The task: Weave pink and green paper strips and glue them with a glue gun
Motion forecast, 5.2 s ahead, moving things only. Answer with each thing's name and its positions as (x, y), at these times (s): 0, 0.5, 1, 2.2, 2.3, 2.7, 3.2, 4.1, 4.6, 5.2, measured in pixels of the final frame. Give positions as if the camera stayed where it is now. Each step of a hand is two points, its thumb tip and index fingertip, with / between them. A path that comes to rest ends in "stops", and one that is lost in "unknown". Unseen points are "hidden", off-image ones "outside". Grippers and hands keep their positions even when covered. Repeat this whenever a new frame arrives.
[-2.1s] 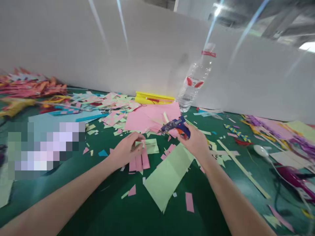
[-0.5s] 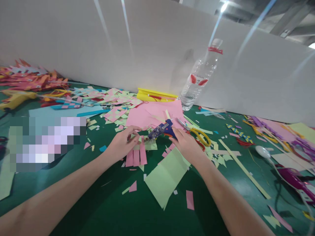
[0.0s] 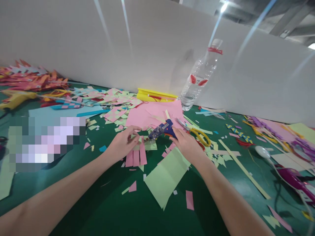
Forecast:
blue glue gun: (162, 129) (162, 129) (164, 128) (209, 116) (211, 117) (209, 118) (204, 117) stops
red and yellow scissors: (195, 134) (195, 134) (195, 134) (195, 134) (195, 134) (195, 134) (195, 134) (198, 133) (179, 145) (172, 148)
left hand: (140, 136)/(142, 131) (140, 136)/(142, 131) (140, 136)/(142, 132) (136, 133)/(137, 131) (136, 132)/(137, 132) (135, 135)/(138, 134) (136, 135)/(138, 135) (135, 134)/(137, 134) (136, 135)/(139, 135) (127, 140)/(142, 136)
right hand: (171, 137)/(170, 129) (170, 138)/(169, 127) (169, 139)/(171, 126) (207, 123)/(216, 119) (209, 123)/(218, 121) (205, 120)/(213, 125) (202, 119)/(208, 117) (195, 134)/(201, 130) (178, 148)/(177, 136) (176, 154)/(175, 144)

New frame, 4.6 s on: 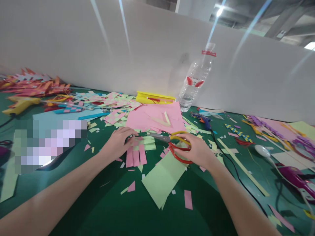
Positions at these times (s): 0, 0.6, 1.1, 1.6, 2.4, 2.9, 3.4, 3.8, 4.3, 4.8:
red and yellow scissors: (172, 142) (168, 147) (167, 147) (169, 147) (174, 143) (169, 146) (179, 146) (194, 131) (190, 135) (190, 136)
left hand: (135, 137)/(138, 137) (127, 142)/(141, 137) (131, 141)/(142, 137) (135, 141)/(141, 138) (136, 140)/(141, 138) (137, 139)/(141, 138) (136, 140)/(141, 139) (134, 139)/(140, 137) (133, 136)/(139, 135) (128, 135)/(134, 136)
right hand: (176, 148)/(175, 137) (174, 154)/(173, 144) (172, 154)/(172, 145) (175, 155)/(173, 145) (179, 149)/(178, 138) (174, 152)/(173, 143) (185, 151)/(181, 143) (195, 135)/(198, 130) (190, 136)/(196, 135) (193, 136)/(196, 135)

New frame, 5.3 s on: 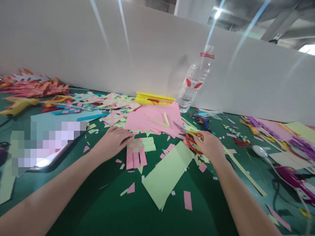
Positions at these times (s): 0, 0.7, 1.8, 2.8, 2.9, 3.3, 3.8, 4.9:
blue glue gun: (201, 119) (201, 119) (201, 119) (204, 115) (202, 114) (176, 124) (169, 131) (162, 135)
left hand: (132, 138)/(134, 138) (131, 139)/(133, 140) (146, 149)/(144, 153) (138, 134)/(134, 140) stops
right hand: (195, 136)/(196, 134) (194, 136)/(195, 134) (202, 131)/(201, 128) (206, 121)/(210, 119) (204, 119)/(206, 119) (179, 134)/(187, 126) (174, 141)/(178, 131) (171, 144)/(171, 134)

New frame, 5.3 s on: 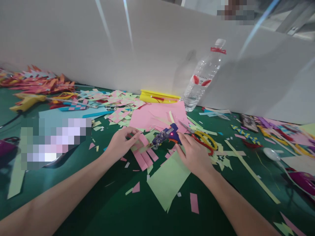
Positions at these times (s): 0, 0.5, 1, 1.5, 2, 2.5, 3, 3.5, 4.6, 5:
blue glue gun: (167, 134) (167, 135) (168, 134) (173, 131) (187, 126) (212, 122) (214, 121) (211, 122) stops
red and yellow scissors: (198, 138) (198, 138) (198, 138) (198, 138) (198, 138) (198, 138) (198, 138) (198, 138) (188, 134) (174, 147)
left hand: (142, 133)/(138, 140) (142, 133)/(138, 140) (141, 133)/(138, 140) (144, 134)/(140, 140) (140, 130)/(142, 141) (139, 130)/(140, 140) (141, 131)/(142, 141) (139, 131)/(141, 131) (139, 138)/(139, 139) (139, 138)/(139, 140)
right hand: (177, 143)/(177, 133) (178, 144)/(176, 133) (177, 144)/(177, 133) (180, 142)/(181, 129) (189, 136)/(194, 124) (211, 126)/(218, 126) (212, 123)/(219, 128) (201, 129)/(205, 129) (192, 140)/(192, 130) (179, 153)/(178, 142)

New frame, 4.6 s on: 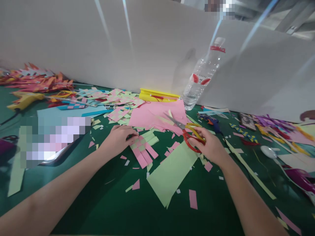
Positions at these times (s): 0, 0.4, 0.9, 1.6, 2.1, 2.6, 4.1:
red and yellow scissors: (188, 132) (174, 145) (175, 148) (175, 146) (175, 149) (180, 149) (196, 137)
pink and green paper weave: (143, 147) (143, 147) (144, 147) (144, 147) (144, 147) (144, 147) (150, 149)
left hand: (138, 136)/(138, 138) (139, 136)/(138, 138) (139, 138)/(139, 140) (138, 138)/(138, 140) (139, 138)/(138, 140) (138, 139)/(138, 140) (148, 159)/(148, 152)
right hand: (191, 138)/(191, 128) (179, 151)/(177, 140) (181, 152)/(178, 143) (181, 151)/(179, 141) (182, 154)/(178, 144) (187, 154)/(182, 144) (195, 137)/(203, 139)

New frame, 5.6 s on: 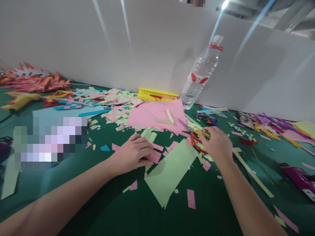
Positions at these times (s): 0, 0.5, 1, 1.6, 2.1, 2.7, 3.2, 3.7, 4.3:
blue glue gun: (208, 119) (208, 119) (208, 119) (208, 119) (208, 119) (208, 119) (208, 119) (206, 118) (198, 112)
left hand: (153, 162)/(156, 156) (153, 160)/(155, 154) (152, 153)/(155, 151) (149, 148)/(156, 144) (144, 139)/(143, 149) (142, 134)/(141, 143) stops
right hand: (201, 131)/(202, 130) (201, 132)/(202, 130) (202, 132)/(202, 130) (201, 132)/(201, 131) (201, 132)/(201, 131) (208, 129)/(213, 121) (204, 122)/(215, 121) (209, 123)/(213, 122) (199, 122)/(206, 115)

